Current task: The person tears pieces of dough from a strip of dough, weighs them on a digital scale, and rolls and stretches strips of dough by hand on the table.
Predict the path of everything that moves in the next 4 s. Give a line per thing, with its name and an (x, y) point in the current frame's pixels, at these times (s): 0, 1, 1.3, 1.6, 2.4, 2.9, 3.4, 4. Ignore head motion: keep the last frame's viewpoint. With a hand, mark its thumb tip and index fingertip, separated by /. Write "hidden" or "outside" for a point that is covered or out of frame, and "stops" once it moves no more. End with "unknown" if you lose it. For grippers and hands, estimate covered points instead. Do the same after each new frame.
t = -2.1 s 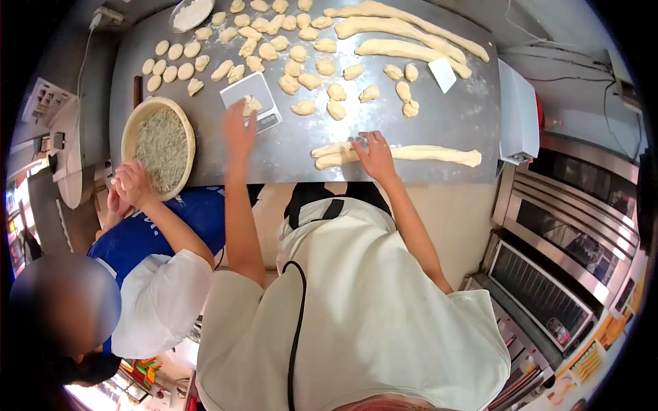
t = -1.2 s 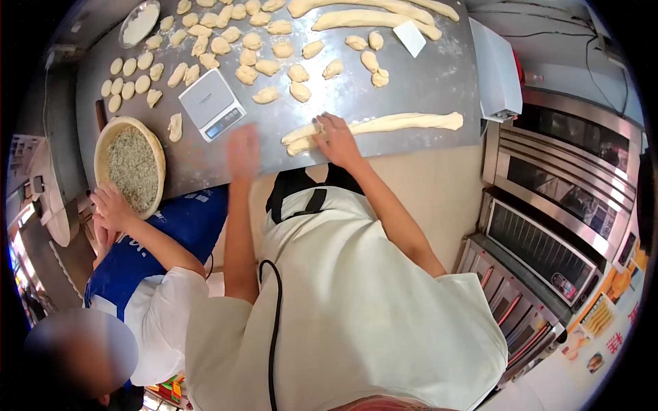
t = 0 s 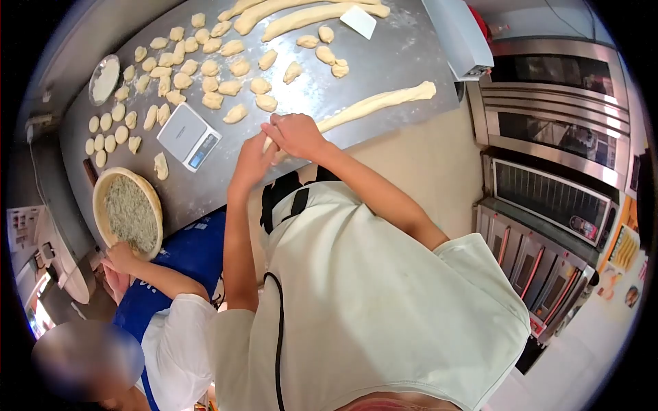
oblong dough piece: (269, 143) (190, 128) (186, 137) (186, 137) (186, 137) (186, 137) (186, 137) (180, 144)
small dough scrap: hidden (330, 110) (315, 123) (287, 122) (271, 152) (267, 166) (248, 191) (251, 193)
left hand: (277, 143)/(275, 141) (197, 134)/(180, 124) (196, 150)/(184, 143) (239, 180)/(233, 176) (273, 155)/(270, 148) (271, 166)/(269, 159) (247, 188)/(243, 187) (249, 186)/(250, 185)
right hand: (264, 129)/(279, 130) (325, 110)/(330, 111) (310, 129)/(314, 119) (283, 130)/(286, 114) (279, 150)/(277, 147) (316, 105)/(319, 105) (177, 144)/(168, 133) (183, 148)/(179, 140)

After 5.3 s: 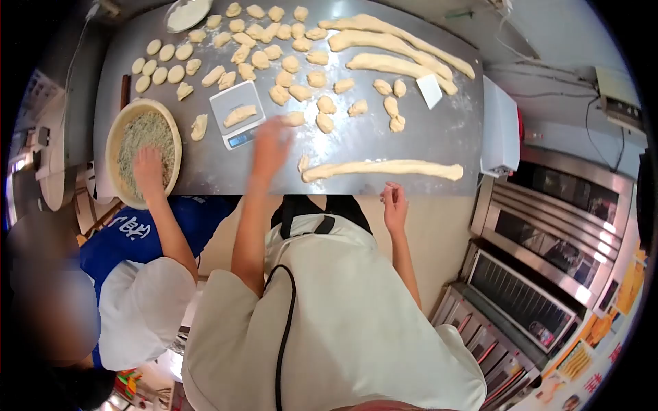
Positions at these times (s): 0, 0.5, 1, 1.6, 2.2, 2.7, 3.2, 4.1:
oblong dough piece: (240, 115) (248, 116) (235, 134) (307, 170) (300, 171) hidden hidden hidden
left hand: (290, 136)/(288, 129) (248, 123)/(248, 110) (221, 126)/(234, 119) (276, 150)/(311, 145) (283, 151)/(312, 144) (222, 87)/(232, 99) (242, 57)/(238, 48) (402, 148)/(396, 132)
right hand: (386, 187)/(385, 183) (379, 190)/(387, 178) (398, 179)/(393, 174) (308, 176)/(307, 152) (305, 190)/(302, 166) (391, 160)/(377, 157) (417, 150)/(391, 144) (445, 146)/(406, 133)

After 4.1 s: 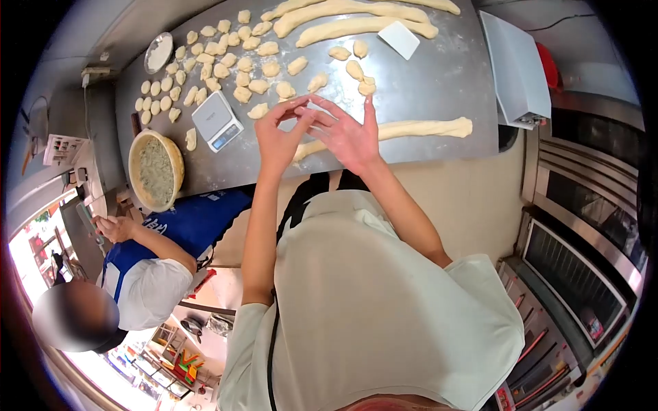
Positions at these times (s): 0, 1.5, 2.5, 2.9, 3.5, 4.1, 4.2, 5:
long dough strip: (383, 132) (377, 133) (369, 134) (365, 135) (385, 117) (361, 124) (364, 123) (371, 123)
left hand: (312, 114)/(305, 99) (294, 161)/(284, 150) (290, 159)/(282, 152) (288, 162)/(286, 154) (269, 168)/(269, 162) (262, 161)/(261, 152) (265, 158)/(263, 149) (374, 134)/(367, 111)
right hand: (370, 94)/(310, 97) (360, 144)/(360, 144) (457, 119)/(466, 126) (427, 108)/(436, 116) (561, 44)/(591, 76) (451, 112)/(472, 110) (457, 108)/(477, 112) (447, 115)/(454, 108)

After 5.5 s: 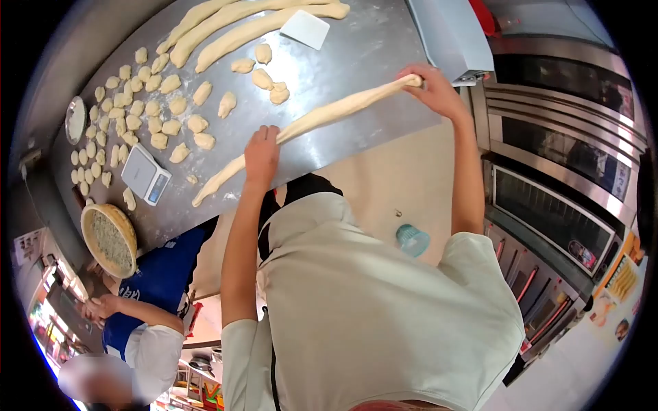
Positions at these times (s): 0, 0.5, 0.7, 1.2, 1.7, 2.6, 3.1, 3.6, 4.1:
long dough strip: (295, 128) (286, 127) (288, 127) (275, 119) (280, 120) (297, 133) (301, 125) stops
left hand: (278, 147)/(277, 132) (280, 138)/(272, 124) (286, 141)/(279, 126) (255, 135)/(262, 121) (290, 134)/(279, 112) (287, 153)/(286, 134) (307, 133)/(302, 121) (308, 150)/(303, 137) (254, 142)/(252, 133)
right hand: (404, 87)/(399, 77) (370, 101)/(380, 75) (366, 108)/(369, 93) (391, 80)/(389, 76) (357, 90)/(363, 69) (386, 102)/(388, 90) (375, 86)/(366, 110) (303, 133)/(293, 160) (274, 134)/(260, 154)

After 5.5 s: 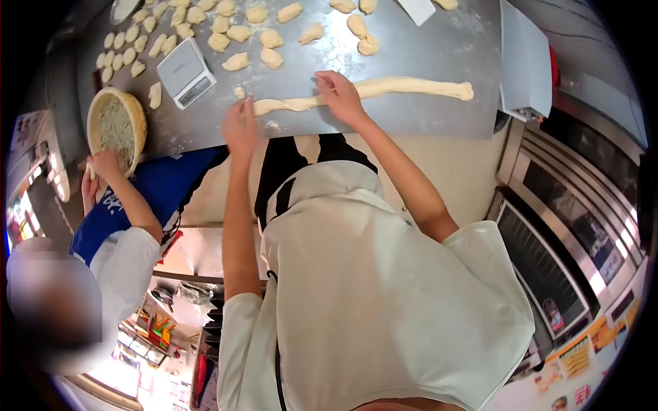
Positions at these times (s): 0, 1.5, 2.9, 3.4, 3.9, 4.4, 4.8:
long dough strip: (362, 89) (345, 93) (376, 86) (387, 84) (388, 85) (386, 84) (354, 87)
oblong dough piece: hidden hidden (284, 94) (287, 82) (247, 108) (184, 67) (184, 67)
left hand: (257, 105)/(250, 96) (237, 115)/(242, 104) (275, 99)/(272, 110) (293, 79)/(294, 85) (232, 104)/(242, 114) (176, 66)/(157, 58) (185, 122)/(176, 113)
right hand: (318, 85)/(315, 77) (261, 109)/(258, 100) (297, 62)/(306, 79) (294, 59)/(287, 69) (310, 58)/(319, 66) (315, 79)/(326, 99) (245, 112)/(251, 104)

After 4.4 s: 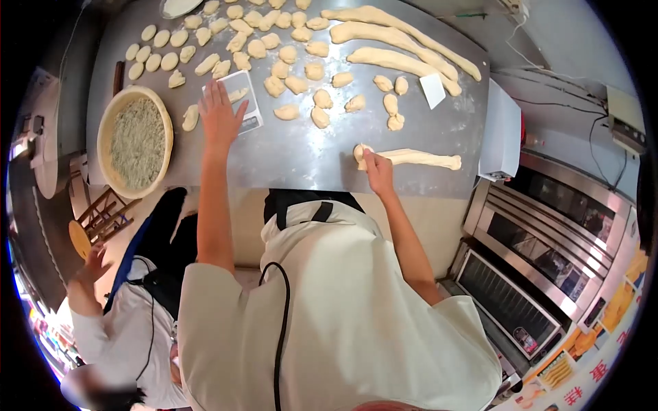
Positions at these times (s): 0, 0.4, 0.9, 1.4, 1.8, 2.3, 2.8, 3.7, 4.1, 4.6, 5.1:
long dough strip: (405, 156) (389, 159) (371, 160) (376, 159) (376, 159) (376, 159) (376, 159) (376, 159) (381, 158) (389, 161) (409, 160)
oblong dough piece: (236, 96) (236, 96) (236, 96) (236, 96) (238, 101) (224, 112) (226, 113) (222, 90) (242, 61) stops
left hand: (240, 97)/(224, 80) (230, 157)/(222, 145) (215, 103)/(210, 90) (225, 101)/(217, 82) (232, 115)/(228, 97) (205, 98)/(223, 90) (214, 96)/(231, 99) (225, 85)/(225, 78) (300, 171)/(300, 154) (311, 142)/(315, 146) (350, 164)/(355, 169)
right hand: (368, 149)/(368, 166) (310, 165)/(313, 159) (311, 164)/(314, 160) (336, 175)/(338, 173) (348, 175)/(349, 174) (352, 167)/(353, 168) (354, 175)/(355, 177) (342, 175)/(346, 172) (330, 174)/(332, 158) (334, 167)/(337, 161) (353, 174)/(361, 163)

